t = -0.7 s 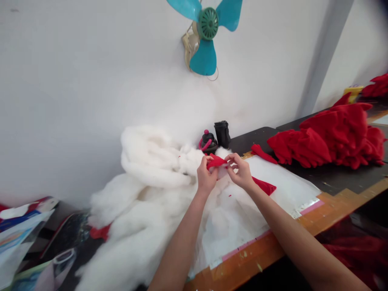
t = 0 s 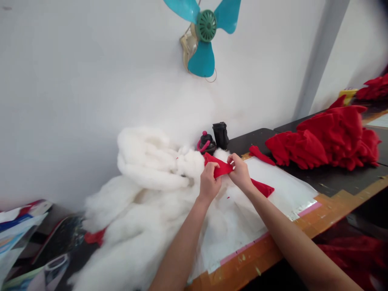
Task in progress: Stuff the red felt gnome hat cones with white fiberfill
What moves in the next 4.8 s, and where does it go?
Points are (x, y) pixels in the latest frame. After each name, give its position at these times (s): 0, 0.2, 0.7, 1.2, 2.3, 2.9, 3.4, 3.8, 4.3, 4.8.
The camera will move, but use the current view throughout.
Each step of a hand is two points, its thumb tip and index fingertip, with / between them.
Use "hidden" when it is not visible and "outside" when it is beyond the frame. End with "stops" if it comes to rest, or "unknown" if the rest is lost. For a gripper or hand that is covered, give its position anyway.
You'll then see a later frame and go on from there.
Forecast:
red felt hat cone: (218, 166) (221, 167) (215, 164) (219, 161) (307, 169) (305, 173) stops
red felt hat cone: (263, 188) (263, 188) (263, 188) (263, 188) (263, 188) (263, 188) (246, 184) (204, 166) (222, 171) (226, 172)
left hand: (216, 177)/(220, 170) (214, 178)/(216, 171) (214, 172)/(210, 168) (212, 175)/(216, 173) (223, 170)/(222, 166) (223, 181)/(221, 171) (238, 186)/(238, 175) (205, 162)/(202, 158) (220, 170)/(220, 173) (216, 172)/(217, 174)
right hand: (230, 169)/(230, 165) (231, 173)/(227, 166) (221, 171)/(220, 160) (231, 167)/(230, 162) (301, 180)/(325, 164) (249, 190)/(250, 171) (250, 174)/(247, 173) (230, 176)/(230, 163) (225, 178)/(223, 178) (240, 156)/(238, 151)

